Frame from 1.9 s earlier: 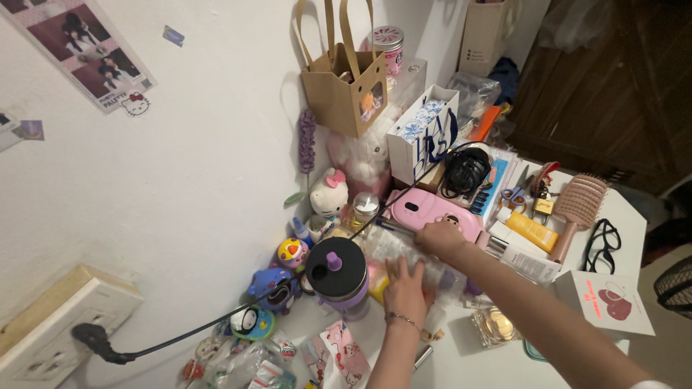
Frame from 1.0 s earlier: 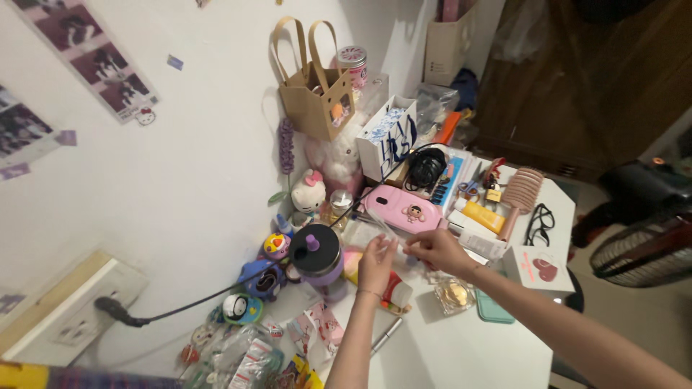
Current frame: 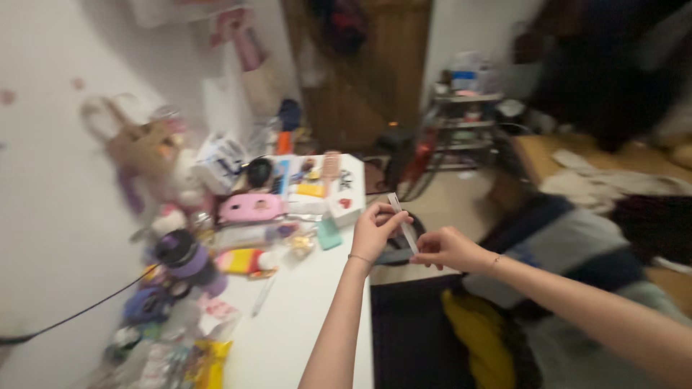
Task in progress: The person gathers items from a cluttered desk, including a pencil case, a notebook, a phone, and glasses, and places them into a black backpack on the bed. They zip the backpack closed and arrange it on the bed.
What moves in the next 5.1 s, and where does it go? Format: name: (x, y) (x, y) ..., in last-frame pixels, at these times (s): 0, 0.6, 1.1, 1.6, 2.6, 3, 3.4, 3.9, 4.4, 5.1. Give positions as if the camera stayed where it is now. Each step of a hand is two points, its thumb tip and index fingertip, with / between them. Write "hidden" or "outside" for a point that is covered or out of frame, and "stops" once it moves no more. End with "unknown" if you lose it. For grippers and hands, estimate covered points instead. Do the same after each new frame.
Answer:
slim white cosmetic stick: (403, 224) outside outside outside outside outside outside outside outside hidden
left hand: (401, 217)/(398, 216) outside outside outside outside outside outside outside outside outside
right hand: (413, 262)/(421, 264) outside outside outside outside outside outside outside outside outside

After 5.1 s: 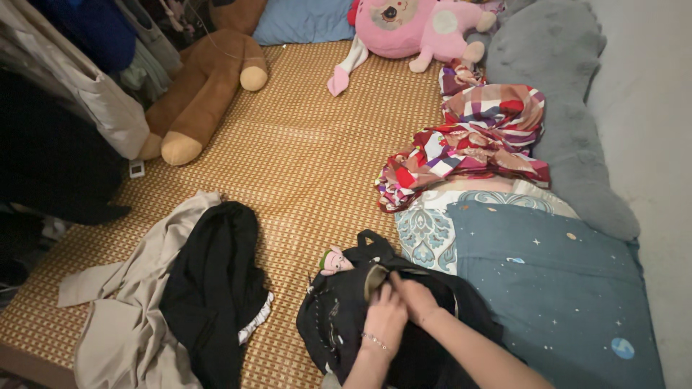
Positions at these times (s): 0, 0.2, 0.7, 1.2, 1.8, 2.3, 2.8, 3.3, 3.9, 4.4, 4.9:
black backpack: (395, 324) (394, 328) (400, 314) (419, 319) (419, 319) (419, 319) hidden hidden hidden hidden hidden
left hand: (395, 309)/(393, 297) (372, 312)/(377, 280) (392, 299)/(408, 268) (398, 320)/(400, 306) outside unknown
right hand: (397, 294)/(395, 275) (393, 294)/(398, 285) (393, 293)/(391, 288) (430, 264)/(423, 254) (408, 318)/(400, 297) outside unknown

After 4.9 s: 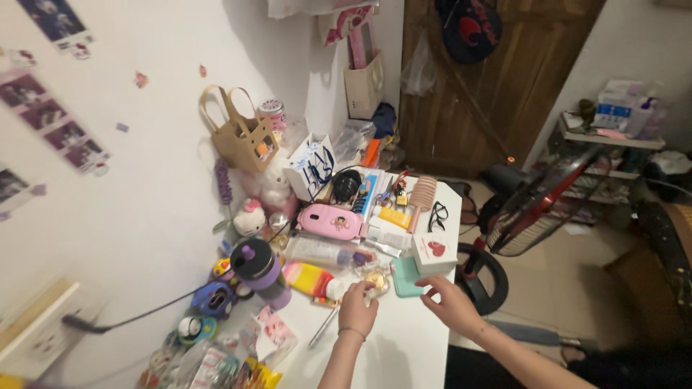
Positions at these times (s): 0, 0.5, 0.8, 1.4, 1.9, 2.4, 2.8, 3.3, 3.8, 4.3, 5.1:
pink lip gloss tube: hidden hidden hidden hidden hidden (379, 236) (393, 234) (410, 235) (407, 238) (413, 223) (428, 221)
small pink blush compact: hidden hidden hidden (376, 245) (376, 245) (376, 245) (376, 245) (376, 245) (374, 235) (401, 224) (412, 223)
left hand: (375, 301)/(374, 287) (394, 276)/(390, 262) (374, 252)/(369, 244) (359, 248)/(359, 245) (362, 250)/(359, 248) (372, 240)/(374, 229) (395, 238)/(390, 226) (379, 254)/(371, 246) (381, 248)/(369, 230) (397, 239)/(392, 216) (376, 247)/(376, 246)
right hand: (422, 298)/(418, 286) (407, 292)/(401, 266) (411, 289)/(401, 251) (413, 307)/(398, 259) (404, 290)/(399, 253) (394, 248)/(398, 234) (397, 243)/(398, 236) (403, 244)/(409, 236) (407, 242)/(407, 239) (403, 225)/(404, 227) (415, 224)/(415, 230)

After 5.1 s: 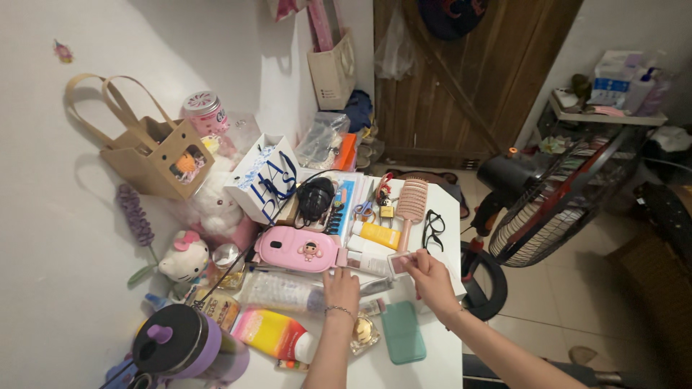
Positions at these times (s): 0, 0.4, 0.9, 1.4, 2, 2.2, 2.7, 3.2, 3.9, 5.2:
pink lip gloss tube: (422, 254) (470, 277) (585, 332) outside hidden hidden hidden hidden hidden hidden
small pink blush compact: (401, 264) (409, 272) (438, 358) outside hidden hidden hidden hidden hidden hidden
silver squeeze tube: (374, 287) (347, 264) (381, 329) outside hidden hidden hidden hidden hidden hidden
left hand: (353, 284)/(354, 282) (356, 288)/(345, 284) (394, 347)/(376, 328) outside unknown
right hand: (404, 260)/(405, 266) (411, 262)/(406, 259) (409, 301)/(442, 322) outside unknown

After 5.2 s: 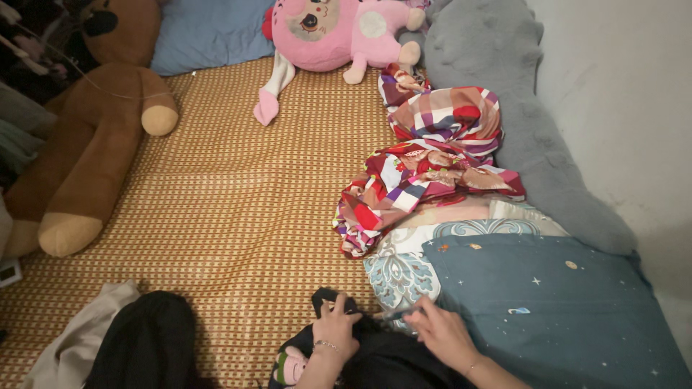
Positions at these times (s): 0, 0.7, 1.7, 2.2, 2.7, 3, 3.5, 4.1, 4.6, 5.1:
black backpack: (378, 360) (375, 360) (374, 369) (381, 364) (380, 360) (378, 362) (387, 380) outside stops
small pink blush compact: hidden (397, 338) (380, 352) (387, 300) (376, 329) (374, 327) hidden hidden hidden hidden
silver squeeze tube: (398, 314) (375, 326) hidden hidden hidden hidden hidden hidden hidden hidden
left hand: (349, 343)/(360, 320) (358, 351)/(366, 323) (363, 343)/(358, 337) (358, 345)/(360, 337) (358, 343)/(368, 325) (359, 338)/(371, 324) (357, 328)/(368, 316) (366, 319)/(372, 313) stops
right hand: (409, 319)/(415, 311) (384, 326)/(389, 329) (370, 341)/(383, 341) (394, 297)/(394, 292) (387, 333)/(388, 324) (380, 339)/(385, 327) (374, 333)/(382, 326) (384, 327)/(387, 326) (383, 338)/(383, 336) (379, 338)/(377, 336)

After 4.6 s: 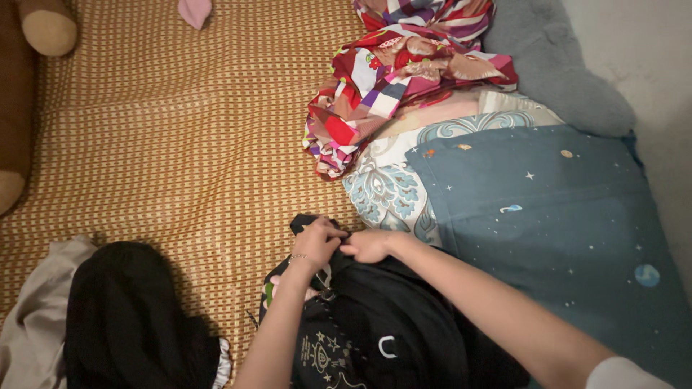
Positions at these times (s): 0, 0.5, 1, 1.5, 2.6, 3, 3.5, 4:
black backpack: (384, 324) (383, 320) (384, 312) (378, 309) (384, 317) (382, 316) (386, 325) (386, 326)
pink lip gloss tube: hidden hidden (386, 225) (369, 235) (353, 245) hidden hidden hidden
left hand: (338, 242)/(345, 234) (339, 243)/(343, 231) (341, 248)/(332, 235) (352, 245)/(326, 233) (337, 242)/(329, 239) stops
right hand: (353, 256)/(353, 255) (349, 256)/(348, 255) (380, 206)/(382, 208) (366, 236)/(371, 233) (361, 251)/(361, 239) (339, 253)/(350, 248) (347, 260)/(348, 253) (352, 264)/(339, 251)

